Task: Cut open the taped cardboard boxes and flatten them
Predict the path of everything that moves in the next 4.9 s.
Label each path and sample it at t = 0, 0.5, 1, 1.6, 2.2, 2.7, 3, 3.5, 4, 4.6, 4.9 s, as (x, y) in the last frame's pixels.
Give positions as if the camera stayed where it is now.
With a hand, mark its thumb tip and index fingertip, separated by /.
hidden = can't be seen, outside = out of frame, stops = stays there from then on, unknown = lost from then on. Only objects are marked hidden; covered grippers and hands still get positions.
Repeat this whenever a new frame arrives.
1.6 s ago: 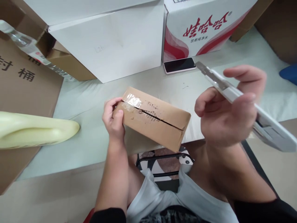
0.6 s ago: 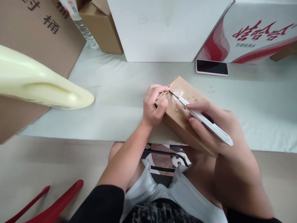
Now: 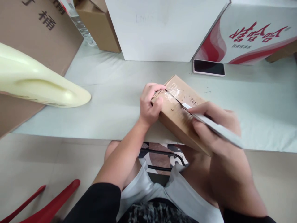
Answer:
small brown cardboard box: (182, 113) (191, 114) (182, 107) (183, 111) (183, 109) (187, 111) (190, 114) (192, 113) (176, 103) (176, 98) (173, 98)
white utility knife: (209, 124) (277, 131) (199, 118) (220, 121) (210, 119) (225, 120) (246, 120) (254, 120) (225, 109) (247, 111) (222, 112)
left hand: (161, 97)/(166, 92) (161, 96)/(165, 88) (161, 96)/(164, 91) (162, 96)/(162, 91) (162, 95)/(164, 95) (163, 97)/(161, 88) (165, 96)/(166, 89) (160, 93)/(158, 97) (138, 88)/(141, 92) (134, 85)/(134, 93) (134, 85)/(136, 92)
right hand: (194, 121)/(189, 119) (249, 118)/(257, 100) (193, 115)/(189, 111) (196, 113)/(204, 113) (194, 112)/(199, 113) (199, 111)/(205, 113) (214, 109)/(218, 114) (221, 107)/(222, 108) (200, 113)/(213, 101) (220, 99)/(237, 105) (205, 103)/(207, 106)

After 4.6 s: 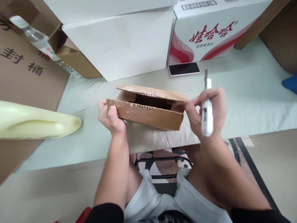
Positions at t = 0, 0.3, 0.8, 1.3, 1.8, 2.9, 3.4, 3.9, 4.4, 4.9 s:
white utility knife: (207, 107) (192, 112) (184, 111) (184, 111) (184, 112) (184, 111) (183, 112) (185, 110) (209, 106) (194, 111)
right hand: (184, 101)/(198, 103) (175, 106)/(178, 109) (173, 117)/(175, 112) (173, 116)/(175, 111) (173, 117)/(175, 112) (174, 114)/(174, 111) (173, 112)/(172, 111) (172, 110)/(174, 109) (190, 104)/(201, 106) (184, 104)/(185, 107)

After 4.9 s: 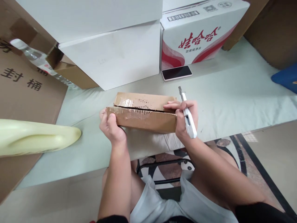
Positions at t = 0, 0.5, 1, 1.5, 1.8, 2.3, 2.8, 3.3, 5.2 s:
small brown cardboard box: (143, 113) (142, 113) (143, 113) (142, 113) (143, 113) (142, 112) (142, 112) (142, 113) (126, 122)
white utility knife: (187, 114) (187, 114) (187, 114) (187, 114) (187, 114) (187, 114) (187, 115) (187, 115) (175, 111)
right hand: (177, 108)/(178, 110) (177, 108)/(178, 111) (177, 109)/(177, 111) (176, 109)/(178, 111) (177, 109)/(178, 112) (176, 109)/(178, 111) (177, 110)/(178, 112) (176, 109)/(178, 111) (164, 124)/(167, 112)

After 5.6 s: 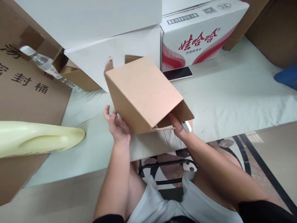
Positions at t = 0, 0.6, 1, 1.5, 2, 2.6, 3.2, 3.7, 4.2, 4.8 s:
small brown cardboard box: (145, 96) (150, 91) (162, 88) (129, 88) (128, 87) (131, 89) (137, 90) (138, 92) (136, 92) (136, 94)
white utility knife: (187, 126) (182, 128) (187, 123) (180, 110) (178, 113) (176, 112) stops
left hand: (113, 111)/(112, 103) (150, 121)/(127, 106) (134, 119)/(127, 107) (124, 111)/(123, 105) (120, 110)/(122, 110) (131, 111)/(128, 104) (146, 115)/(138, 106) (144, 115)/(135, 107) stops
right hand: (168, 114)/(168, 110) (166, 114)/(168, 110) (172, 110)/(175, 105) (162, 115)/(171, 107) (163, 116)/(169, 111) (160, 116)/(168, 108) (163, 111)/(169, 107) (165, 110)/(171, 107) (164, 111)/(169, 107) (163, 112)/(169, 108)

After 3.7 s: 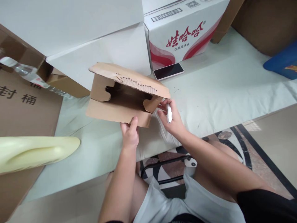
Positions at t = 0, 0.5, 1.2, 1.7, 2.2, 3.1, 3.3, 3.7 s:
small brown cardboard box: (128, 94) (126, 95) (126, 97) (122, 102) (120, 103) (119, 103) (124, 103) (131, 118)
left hand: (137, 117)/(128, 110) (135, 117)/(127, 111) (136, 117)/(129, 112) (136, 117)/(135, 117) (132, 118)/(126, 124) (125, 118)/(123, 122) (139, 119)/(138, 119) (162, 132)/(157, 118)
right hand: (158, 110)/(163, 106) (156, 111)/(162, 107) (156, 113)/(161, 108) (154, 115)/(159, 110) (155, 114)/(160, 108) (156, 113)/(163, 106) (152, 116)/(162, 106) (155, 111)/(167, 106)

